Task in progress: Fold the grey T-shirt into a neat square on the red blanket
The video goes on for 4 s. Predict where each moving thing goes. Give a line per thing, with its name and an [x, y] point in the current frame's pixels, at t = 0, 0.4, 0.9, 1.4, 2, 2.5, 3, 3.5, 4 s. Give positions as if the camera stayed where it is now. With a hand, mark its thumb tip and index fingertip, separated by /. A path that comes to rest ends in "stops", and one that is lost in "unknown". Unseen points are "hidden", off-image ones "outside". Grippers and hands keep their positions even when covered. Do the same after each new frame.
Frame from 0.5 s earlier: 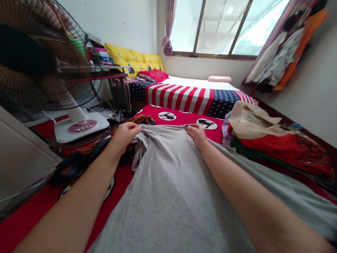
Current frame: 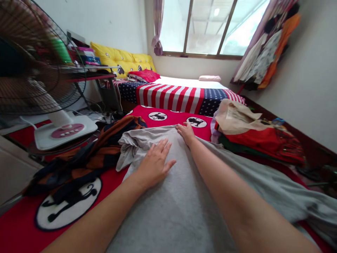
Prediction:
grey T-shirt: [179, 193] [196, 198] [195, 200] [200, 231] [206, 242] [206, 229] [203, 210] [209, 226] outside
left hand: [173, 159]/[173, 143] [172, 166]/[170, 149] [172, 166]/[170, 149] [171, 164]/[169, 149] [178, 238]/[181, 201] [178, 239]/[182, 202] [179, 245]/[183, 203] [178, 246]/[179, 197] [178, 242]/[177, 196]
right hand: [176, 124]/[179, 122] [208, 135]/[208, 136] [233, 148]/[235, 149] [272, 201]/[269, 200] outside outside [314, 204]/[305, 202] [253, 192]/[248, 172] [280, 244]/[265, 210]

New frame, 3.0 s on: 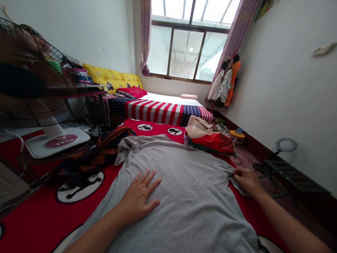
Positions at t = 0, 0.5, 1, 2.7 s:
grey T-shirt: [179, 193] [178, 193] [179, 211] [171, 210]
left hand: [159, 201]/[162, 180] [158, 202]/[159, 176] [158, 200]/[158, 176] outside/[108, 223]
right hand: [235, 174]/[233, 174] [205, 172]/[204, 161] [215, 195]/[211, 181] [222, 244]/[212, 221]

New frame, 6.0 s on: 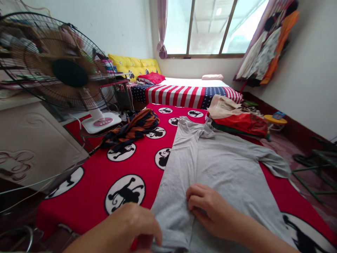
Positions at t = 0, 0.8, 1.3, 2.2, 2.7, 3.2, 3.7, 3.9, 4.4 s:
grey T-shirt: [216, 177] [211, 159] [212, 161] [205, 159] [206, 159] [201, 158] [202, 158] [202, 157] [206, 158]
left hand: [168, 247]/[174, 236] [198, 136]/[194, 128] [203, 142]/[195, 128] [198, 133]/[195, 129] [188, 132]/[182, 126] [189, 132]/[185, 125] stops
right hand: [197, 209]/[193, 214] [208, 142]/[207, 142] [220, 135]/[220, 137] [190, 123]/[189, 122] [193, 120]/[192, 119] [183, 121]/[181, 121] [186, 118]/[185, 120] [189, 116]/[189, 117] [190, 129]/[191, 124]

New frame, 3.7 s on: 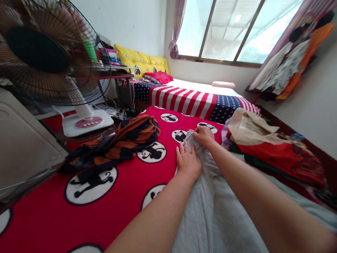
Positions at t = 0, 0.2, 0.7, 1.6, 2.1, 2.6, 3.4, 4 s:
grey T-shirt: [216, 202] [215, 201] [222, 207] [229, 211] [232, 216] [228, 222] [234, 229] outside
left hand: [198, 157]/[193, 145] [198, 157]/[193, 145] [198, 157]/[193, 145] [204, 159]/[193, 146] [218, 169]/[208, 151] [216, 171]/[213, 158] [227, 187]/[229, 177] [219, 184]/[210, 164]
right hand: [196, 135]/[194, 136] [201, 132]/[200, 133] [201, 153]/[202, 144] [252, 162]/[255, 162] [250, 182]/[246, 185] [238, 192]/[233, 175] outside outside

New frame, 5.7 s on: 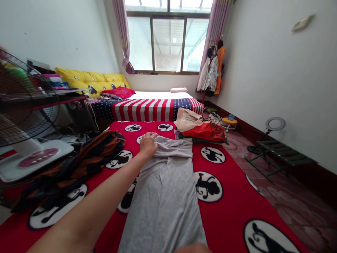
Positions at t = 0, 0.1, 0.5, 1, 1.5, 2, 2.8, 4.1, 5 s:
grey T-shirt: [167, 190] [168, 184] [174, 179] [175, 181] [175, 181] [174, 183] [174, 180] [173, 178] [172, 176]
left hand: [158, 143]/[160, 137] [165, 144]/[167, 140] [183, 161]/[183, 160] [184, 166]/[187, 165] [184, 167]/[186, 160] [185, 167]/[184, 161] [173, 151]/[172, 144] [161, 155]/[166, 154] [158, 145]/[155, 142]

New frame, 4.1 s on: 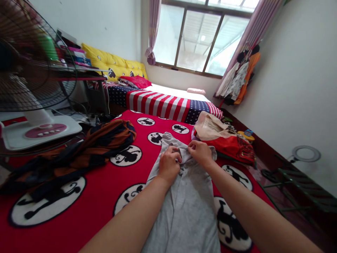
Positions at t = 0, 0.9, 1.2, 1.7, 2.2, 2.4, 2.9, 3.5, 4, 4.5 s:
grey T-shirt: [184, 195] [183, 191] [183, 194] [185, 195] [186, 199] [185, 197] [185, 198] [184, 201] [177, 232] outside
left hand: [174, 163]/[182, 163] [173, 150]/[170, 145] [175, 154]/[174, 149] [171, 152]/[169, 143] [187, 163]/[189, 156] [188, 168]/[189, 161] [188, 169]/[188, 164] [188, 168]/[189, 162] [185, 165]/[189, 162] [209, 202]/[218, 211]
right hand: [189, 148]/[189, 148] [183, 136]/[182, 132] [179, 148]/[182, 147] [178, 143]/[178, 138] [216, 152]/[215, 152] [211, 152]/[212, 153] [200, 146]/[200, 144] [199, 156]/[200, 148] outside outside

